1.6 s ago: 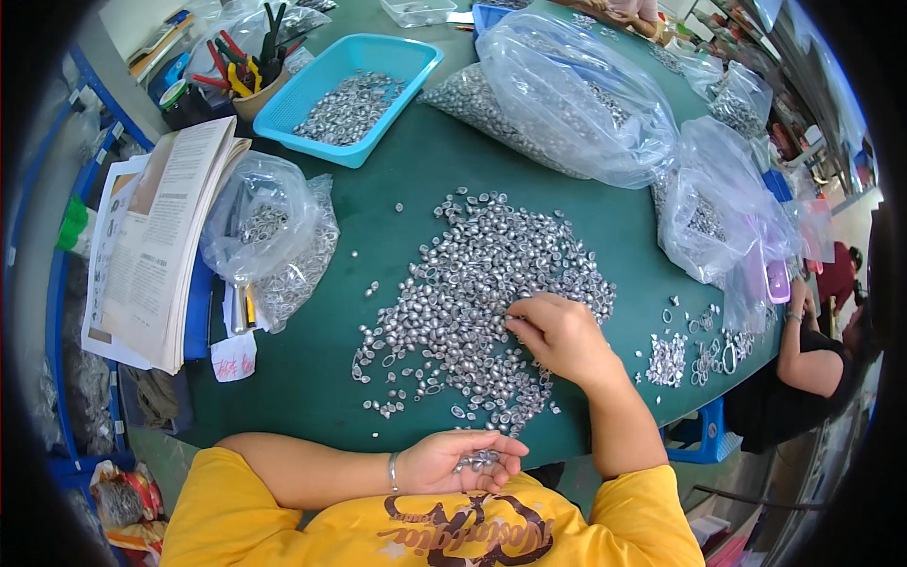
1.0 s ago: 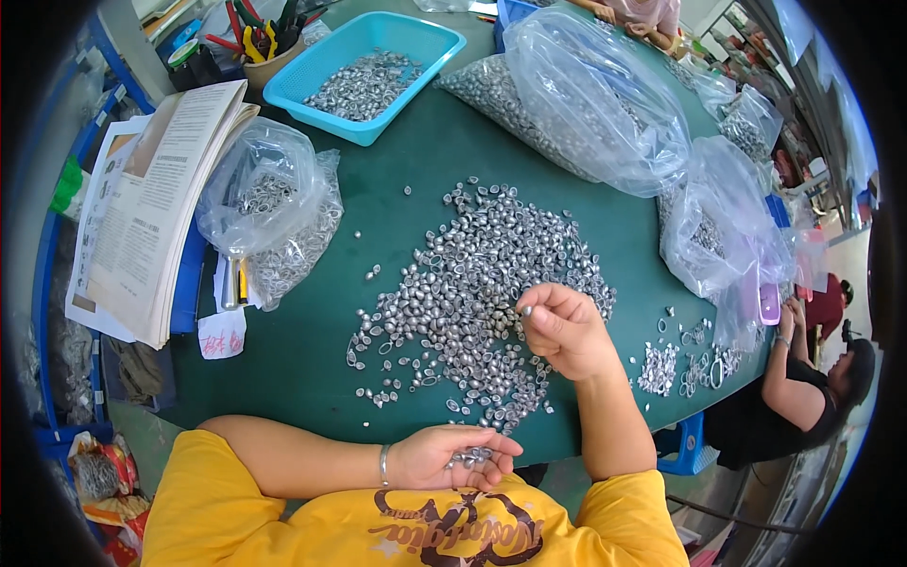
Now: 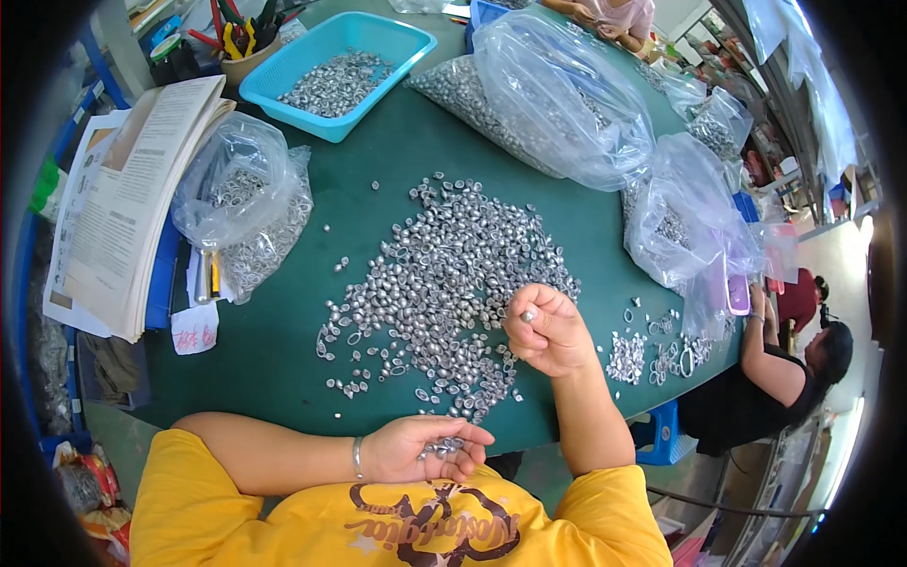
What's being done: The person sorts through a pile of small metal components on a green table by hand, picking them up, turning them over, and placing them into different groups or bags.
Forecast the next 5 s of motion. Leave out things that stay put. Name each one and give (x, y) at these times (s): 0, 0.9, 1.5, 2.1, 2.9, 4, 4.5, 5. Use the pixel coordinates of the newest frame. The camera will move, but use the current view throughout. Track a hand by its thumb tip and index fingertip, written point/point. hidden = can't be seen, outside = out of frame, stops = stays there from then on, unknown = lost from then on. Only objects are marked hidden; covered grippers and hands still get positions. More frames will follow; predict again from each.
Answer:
right hand: (532, 309)/(521, 307) (504, 327)/(507, 323) (523, 325)/(521, 319) (504, 338)/(503, 334) (508, 351)/(506, 344) (479, 357)/(468, 353) (490, 338)/(482, 333) (504, 300)/(492, 303)

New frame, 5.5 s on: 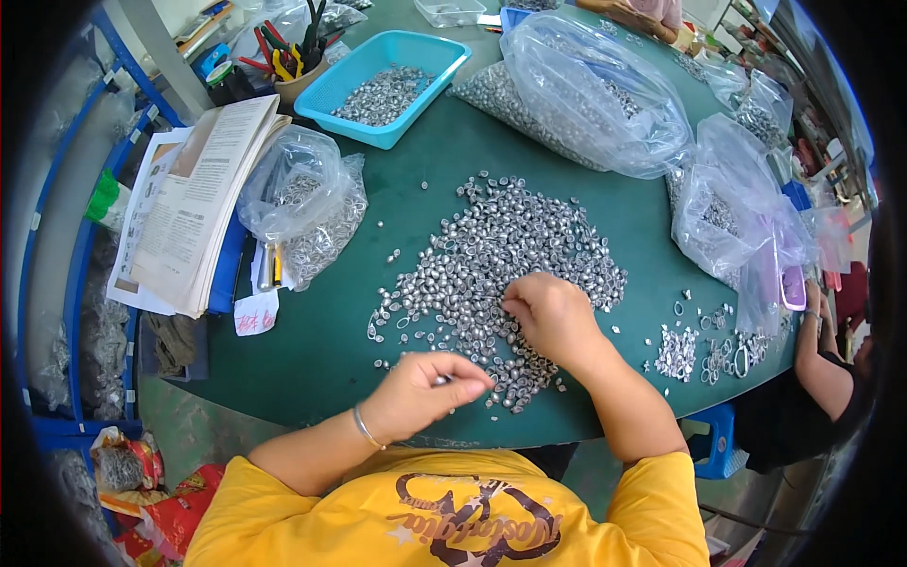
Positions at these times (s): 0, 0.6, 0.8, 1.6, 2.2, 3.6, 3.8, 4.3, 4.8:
handful of small silver metal caps: (444, 380) (425, 344) (417, 328) hidden hidden hidden hidden hidden hidden
left hand: (479, 387)/(488, 386) (495, 344)/(493, 321) (424, 294)/(433, 297) (475, 338)/(472, 324) (470, 334)/(470, 321) (471, 330)/(467, 328) (475, 339)/(473, 329) (462, 316)/(472, 309) (466, 322)/(483, 310)
right hand: (512, 301)/(513, 298) (505, 320)/(495, 328) (522, 319)/(523, 316) (513, 323)/(505, 318) (531, 309)/(524, 317) (492, 343)/(500, 341) (498, 345)/(504, 342) (504, 338)/(503, 328) (513, 334)/(508, 324)

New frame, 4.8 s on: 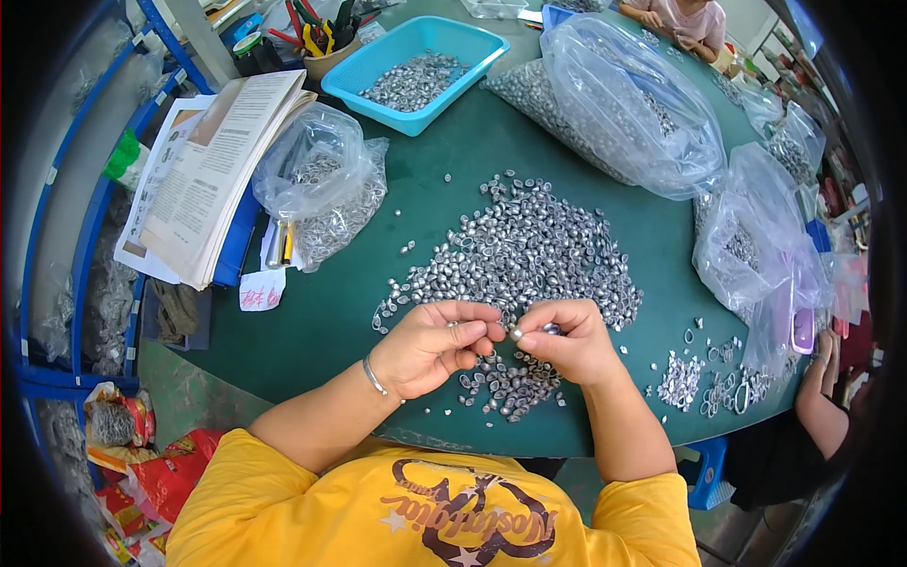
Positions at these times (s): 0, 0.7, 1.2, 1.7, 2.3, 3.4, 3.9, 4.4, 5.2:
left hand: (474, 325)/(494, 314) (464, 301)/(472, 304) (470, 316)/(482, 301) (469, 314)/(479, 298) (468, 311)/(477, 302) (486, 362)/(486, 354) (475, 318)/(478, 320) (477, 325)/(490, 323) (472, 316)/(481, 331)
right hand: (520, 342)/(517, 331) (503, 360)/(497, 353) (500, 354)/(506, 350) (516, 352)/(526, 344) (524, 360)/(523, 354) (520, 373)/(519, 365) (524, 325)/(515, 318) (532, 320)/(523, 313) (545, 305)/(534, 313)

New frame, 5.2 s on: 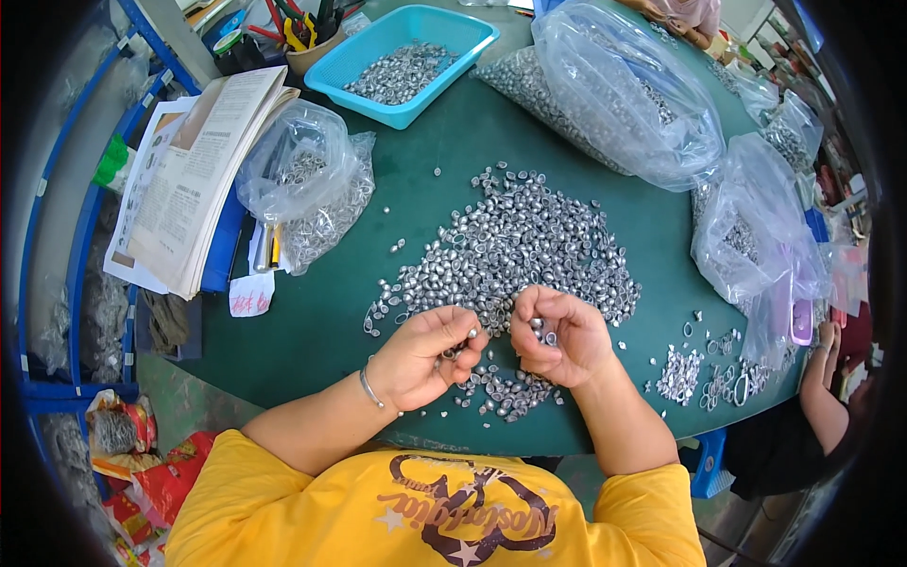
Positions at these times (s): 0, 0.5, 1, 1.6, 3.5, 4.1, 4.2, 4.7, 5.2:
handful of small silver metal caps: (451, 352) (450, 341) (414, 315) (445, 397) hidden (436, 443) stops
left hand: (465, 316)/(475, 331) (453, 297)/(468, 315) (411, 269)/(426, 283) (467, 362)/(467, 391) unknown
right hand: (540, 301)/(529, 311) (485, 339)/(474, 334) (496, 358)/(487, 349) (531, 349)/(520, 340) (553, 386)/(551, 381) (512, 367)/(517, 370) (519, 370)/(519, 377) (543, 378)/(532, 380) (517, 380)/(513, 368)

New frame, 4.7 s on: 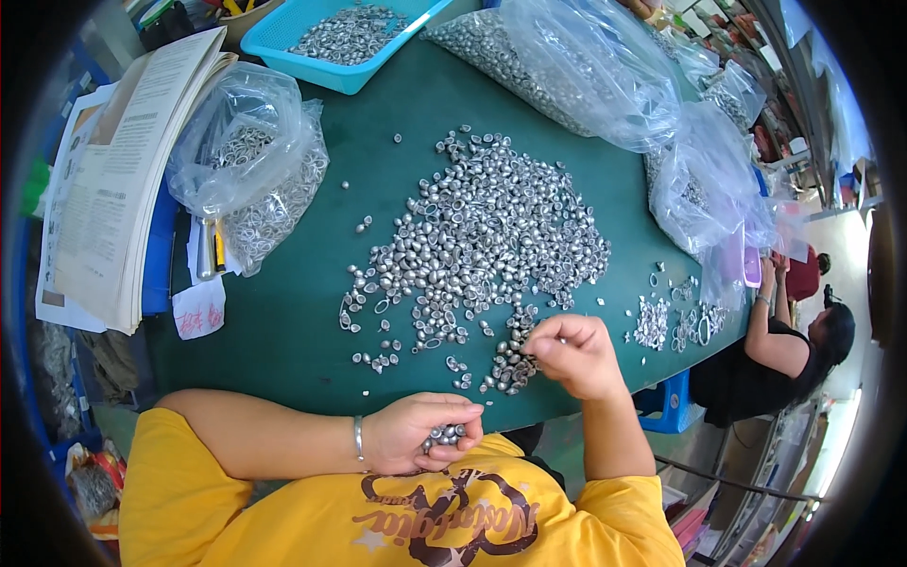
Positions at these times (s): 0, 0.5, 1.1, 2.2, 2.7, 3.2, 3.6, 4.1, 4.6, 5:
left hand: (475, 406)/(469, 437) (474, 406)/(467, 436) (473, 406)/(466, 438) (466, 401)/(466, 430) (457, 384)/(458, 416) (462, 397)/(463, 428) (464, 397)/(464, 426) (470, 394)/(467, 424) (459, 380)/(475, 397) (466, 395)/(475, 424)
right hand: (541, 347)/(530, 350) (510, 352)/(505, 341) (569, 347)/(563, 349) (511, 354)/(514, 347) (508, 357)/(511, 351) (515, 367)/(510, 358) (521, 358)/(514, 351) (502, 51)/(477, 53) (424, 441)/(403, 425) (521, 328)/(503, 315)

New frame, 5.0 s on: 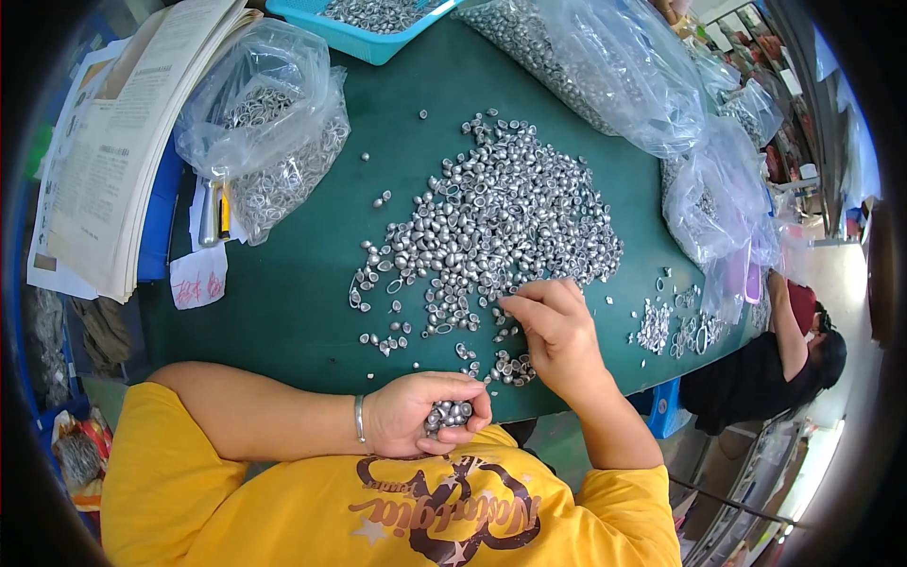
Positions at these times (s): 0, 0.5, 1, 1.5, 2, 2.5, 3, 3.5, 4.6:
right hand: (532, 320)/(517, 305) (537, 326)/(529, 321) (564, 347)/(564, 340) (541, 357)/(539, 349) (569, 334)/(558, 330) (546, 383)/(550, 376) (540, 381)/(543, 377) (535, 386)/(535, 380) (533, 395)/(533, 386)

